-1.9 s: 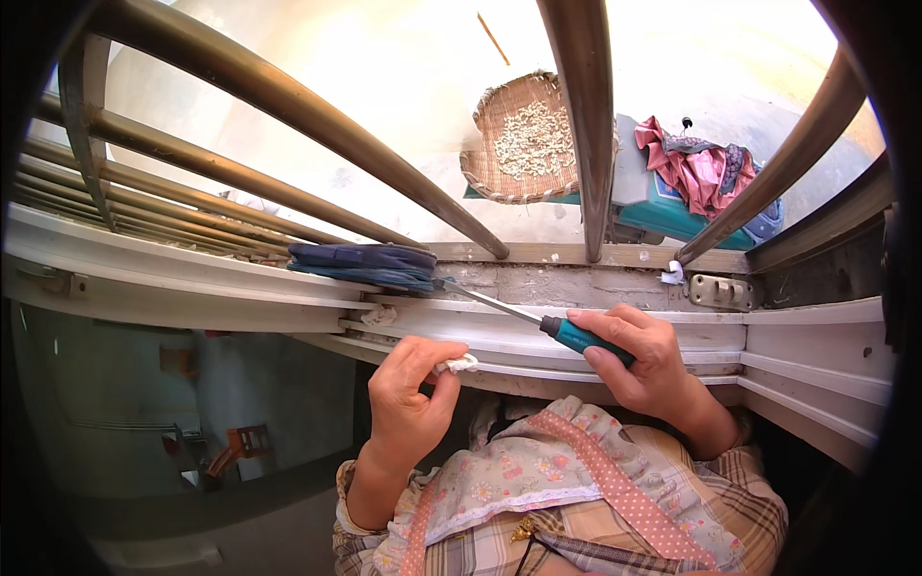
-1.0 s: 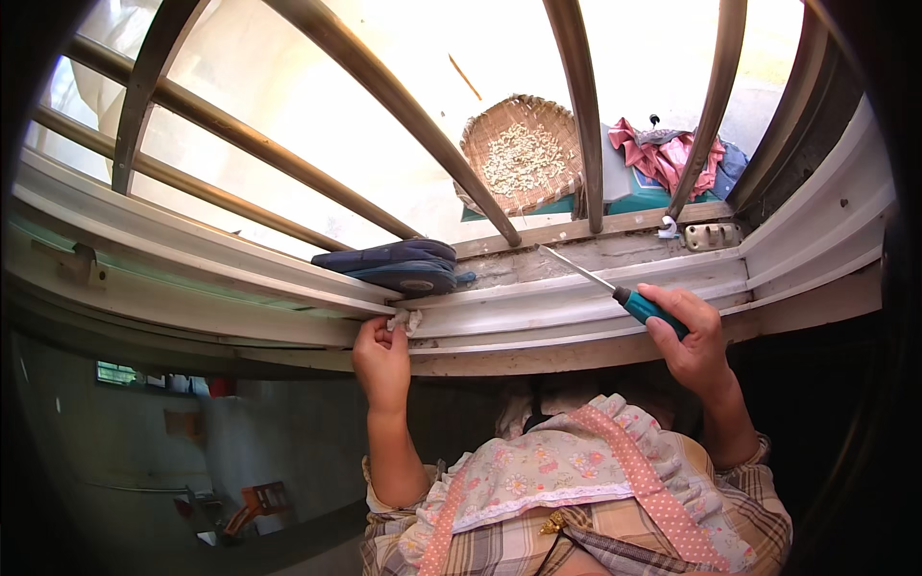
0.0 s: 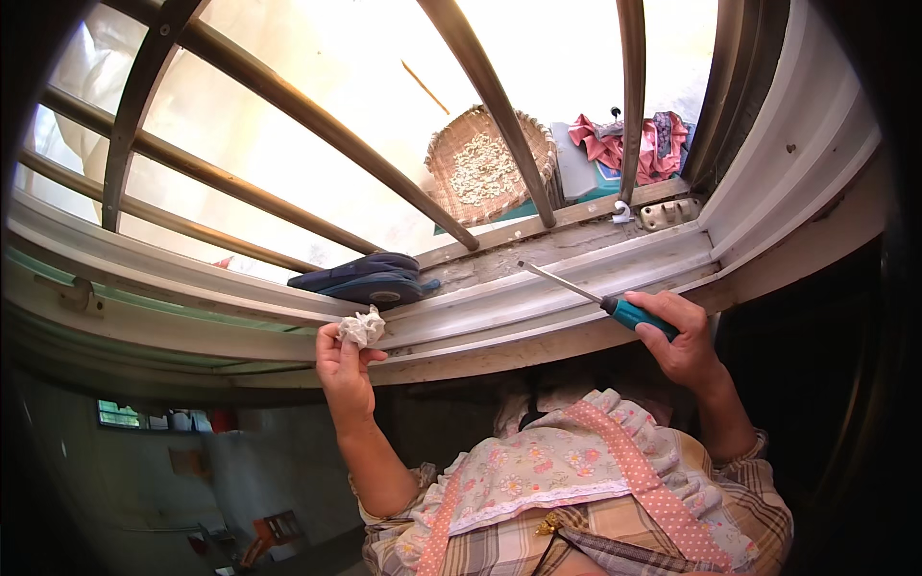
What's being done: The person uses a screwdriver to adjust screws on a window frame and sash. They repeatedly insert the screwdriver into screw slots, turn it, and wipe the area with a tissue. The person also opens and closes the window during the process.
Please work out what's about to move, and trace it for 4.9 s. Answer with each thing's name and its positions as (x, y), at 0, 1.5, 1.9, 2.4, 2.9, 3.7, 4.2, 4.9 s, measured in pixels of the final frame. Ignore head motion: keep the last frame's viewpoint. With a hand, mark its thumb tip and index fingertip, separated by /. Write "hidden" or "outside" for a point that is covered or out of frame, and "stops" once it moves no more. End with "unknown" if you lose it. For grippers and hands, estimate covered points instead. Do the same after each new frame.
teal-handled screwdriver: (611, 305) (750, 333) (754, 289) (773, 317) (735, 300) (772, 338) (767, 351) (694, 373)
left hand: (352, 332)/(352, 326) (689, 282)/(693, 276) (677, 287)/(683, 277) (679, 290)/(686, 282) (681, 294)/(685, 277) (680, 295)/(686, 286) (678, 304)/(694, 284) (676, 302)/(693, 283)
right hand: (640, 326)/(633, 295) (771, 394)/(772, 354) (758, 364)/(782, 324) (784, 389)/(807, 341) (709, 355)/(750, 312) (742, 366)/(760, 338) (728, 389)/(750, 343) (649, 365)/(677, 341)

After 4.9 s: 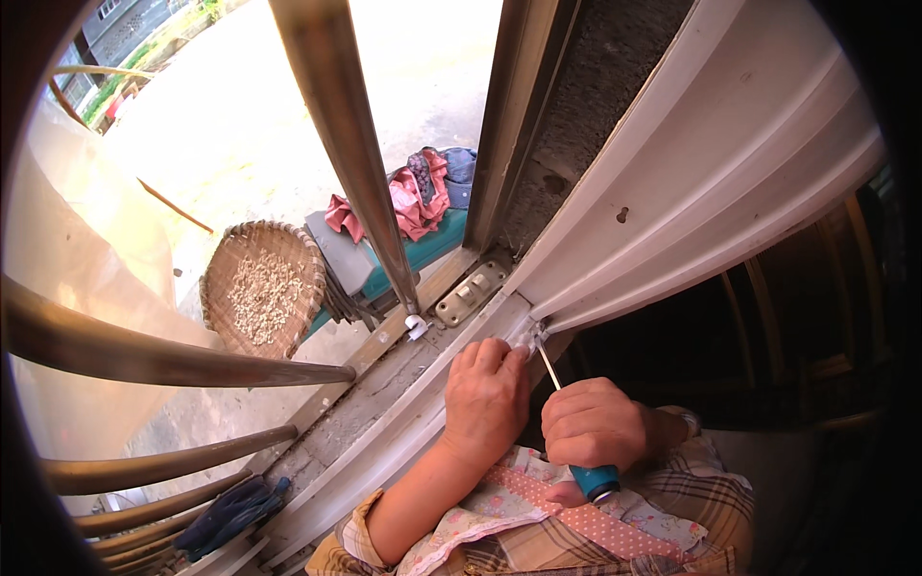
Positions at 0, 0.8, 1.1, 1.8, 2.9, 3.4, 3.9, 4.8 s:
teal-handled screwdriver: (585, 467) (550, 482) (516, 463) (520, 477) (491, 467) (496, 436) (475, 427) (454, 429)
left hand: (517, 372)/(525, 349) (517, 376)/(524, 347) (508, 370)/(514, 339) (510, 378)/(508, 367) (510, 376)/(506, 368) (515, 380)/(512, 360) (507, 370)/(505, 353) (496, 369)/(497, 356)
right hand: (536, 484)/(551, 452) (502, 485)/(520, 454) (476, 459)/(502, 433) (474, 468)/(503, 443) (448, 480)/(461, 432) (452, 460)/(477, 402) (440, 436)/(473, 394) (413, 453)/(442, 394)

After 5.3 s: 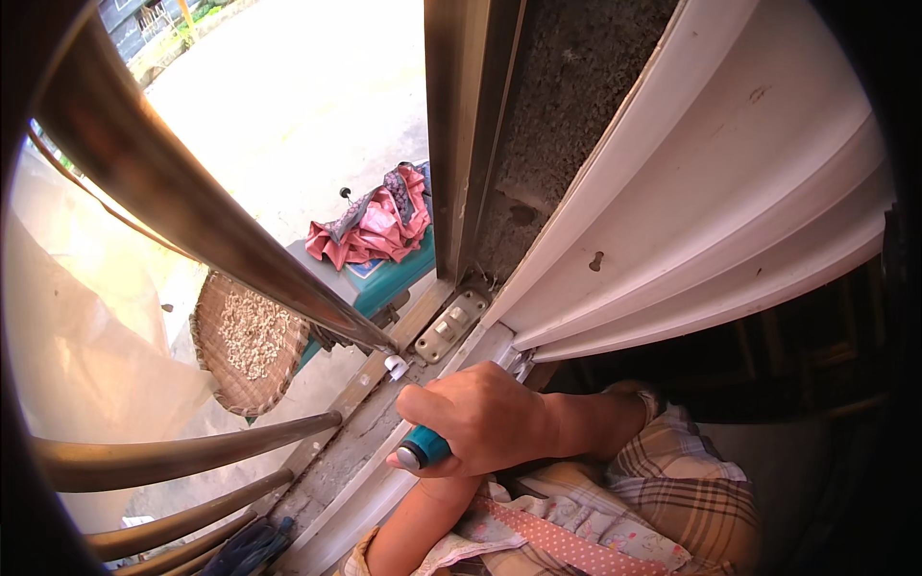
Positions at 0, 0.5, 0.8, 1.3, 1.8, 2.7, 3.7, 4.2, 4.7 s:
teal-handled screwdriver: (426, 444) (432, 451) (447, 434) (451, 379) (435, 377) (380, 421) (391, 419) (426, 391) (428, 391)
small white tissue wad: (519, 364) (521, 366) hidden hidden hidden hidden (370, 514) (391, 501) (402, 492)
larger crumpled white tissue: hidden hidden hidden hidden (437, 428) (328, 540) (331, 543) (332, 548) (370, 508)
left hand: (481, 402)/(481, 387) (482, 407)/(478, 387) (489, 405)/(471, 382) (507, 388)/(482, 366) (407, 451)/(412, 441) (315, 562)/(308, 555) (319, 568)/(310, 561) (320, 569)/(308, 560) (374, 525)/(373, 511)
right hand: (398, 464)/(427, 418) (405, 470)/(429, 426) (411, 462)/(438, 414) (414, 425)/(431, 381) (401, 434)/(412, 400) (350, 477)/(360, 443) (398, 403)/(373, 380) (436, 371)/(411, 342) (444, 357)/(399, 337)

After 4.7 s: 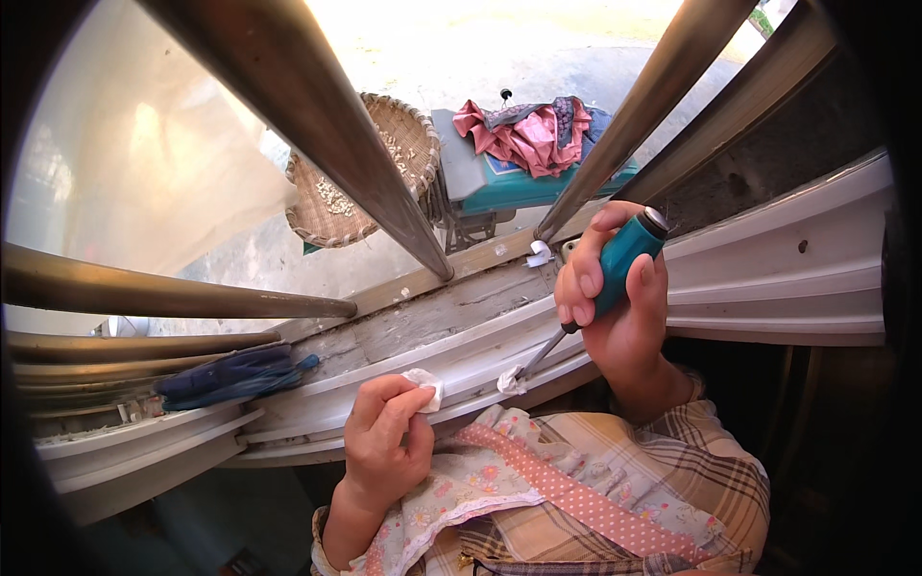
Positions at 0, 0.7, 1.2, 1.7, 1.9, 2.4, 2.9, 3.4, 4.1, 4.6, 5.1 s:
teal-handled screwdriver: (608, 282) (702, 290) (680, 320) (687, 349) (673, 336) (661, 325) (672, 335) (681, 312) (706, 322) (686, 265) (678, 256)
small white tissue wad: (511, 380) (532, 369) (577, 359) (581, 361) (578, 364) (588, 353) (590, 352) (618, 332) (619, 333) (611, 335) (611, 332)
larger crumpled white tissue: (424, 387) (481, 373) hidden hidden hidden hidden hidden hidden hidden (383, 398) (310, 414)
left hand: (413, 408)/(429, 392) (496, 374)/(492, 363) (525, 373)/(533, 363) (528, 375)/(529, 369) (527, 377)/(525, 372) (522, 378)/(525, 373) (519, 376)/(525, 369) (519, 374)/(523, 371) (514, 376)/(523, 369) (339, 401)/(335, 400) (267, 420)/(265, 417)
right hand: (656, 255)/(601, 218) (776, 302)/(697, 239) (729, 351)/(647, 280) (732, 393)/(660, 314) (714, 370)/(644, 307) (660, 365)/(624, 296) (697, 382)/(637, 311) (699, 352)/(652, 285) (735, 364)/(681, 292) (729, 271)/(662, 233) (728, 250)/(654, 219)

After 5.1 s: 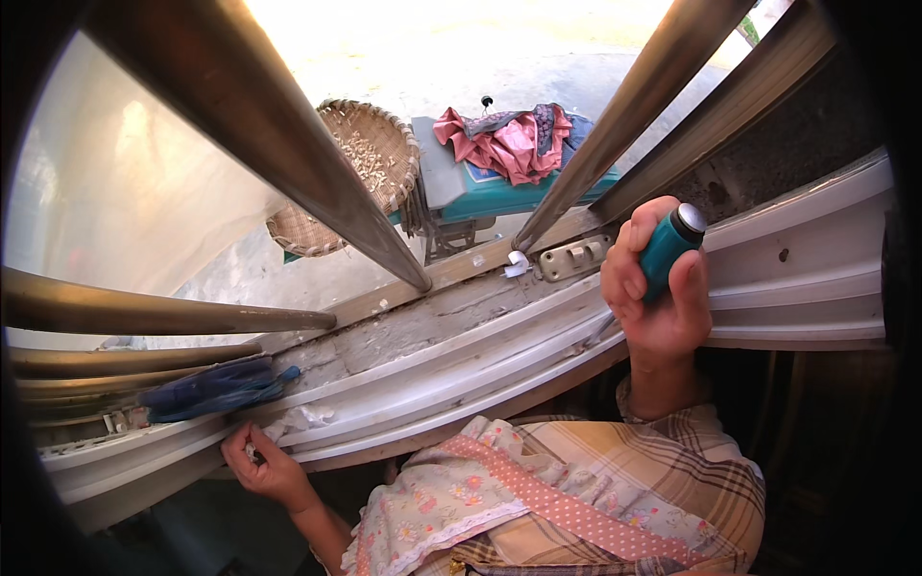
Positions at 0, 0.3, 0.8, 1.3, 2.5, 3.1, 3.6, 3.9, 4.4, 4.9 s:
teal-handled screwdriver: (655, 266) (649, 257) (620, 254) (631, 255) (555, 328) (583, 355) (549, 371) (501, 389) (447, 407) (375, 431)
small white tissue wad: (588, 343) (585, 341) (567, 350) (548, 362) (461, 397) (468, 400) (436, 410) (394, 425) (351, 437) (289, 450)
larger crumpled white tissue: (292, 423) (294, 424) (293, 425) (294, 424) (297, 422) (300, 420) (303, 418) (301, 421) (278, 436) (248, 455)
left hand: (251, 430)/(249, 427) (248, 429)/(247, 426) (247, 431)/(245, 429) (248, 430)/(248, 427) (255, 431)/(250, 428) (256, 430)/(253, 426) (257, 430)/(253, 427) (260, 433)/(255, 432) (245, 460)/(235, 456) (215, 487)/(206, 483)
right hand: (706, 261)/(632, 230) (696, 246)/(623, 226) (667, 220)/(600, 224) (683, 212)/(616, 213) (585, 304)/(574, 239) (600, 378)/(604, 314) (571, 391)/(595, 350) (524, 405)/(552, 366) (470, 423)/(494, 390) (399, 445)/(417, 416)

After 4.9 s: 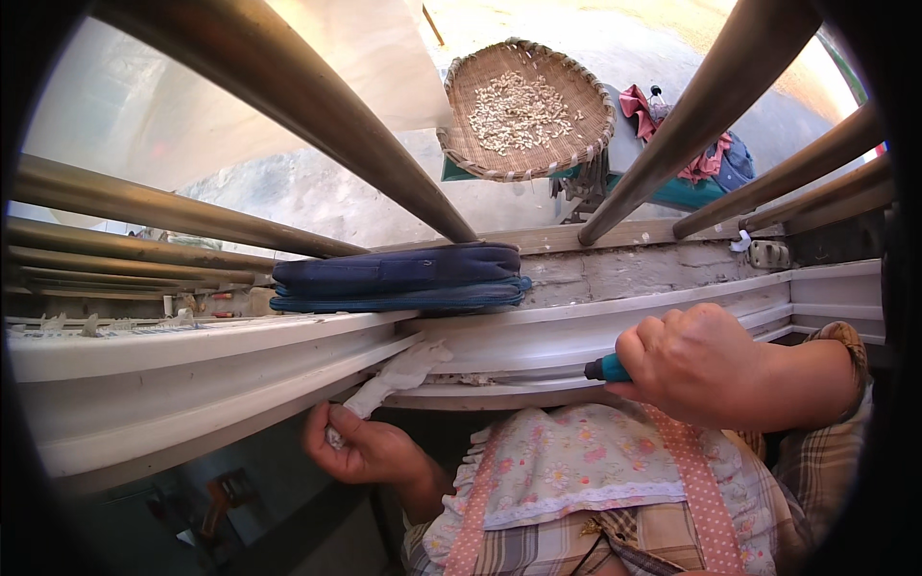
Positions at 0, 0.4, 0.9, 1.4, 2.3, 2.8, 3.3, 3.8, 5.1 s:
teal-handled screwdriver: (599, 369) (500, 377) (483, 376) (466, 369) (528, 366) (743, 372) (788, 375) (814, 377) (799, 367)
small white tissue wad: (473, 379) (397, 380) (378, 379) (377, 377) (407, 372) (645, 349) (721, 332) (743, 328) (754, 340)
larger crumpled white tissue: (392, 377) (351, 398) (313, 444) (363, 408) (386, 422) (613, 382) hidden hidden (508, 404)
left hand: (328, 412)/(314, 405) (302, 439)/(292, 433) (298, 459)/(287, 445) (371, 383)/(366, 376) (396, 383)/(390, 380) (628, 361)/(644, 353) (701, 343)/(720, 340) (729, 332)/(733, 336) (474, 362)/(482, 356)
right hand: (623, 387)/(657, 357) (549, 384)/(567, 366) (510, 398)/(542, 367) (487, 392)/(511, 357) (560, 390)/(595, 353) (746, 401)/(777, 372) (788, 401)/(814, 383) (813, 402)/(836, 382) (803, 385)/(818, 382)

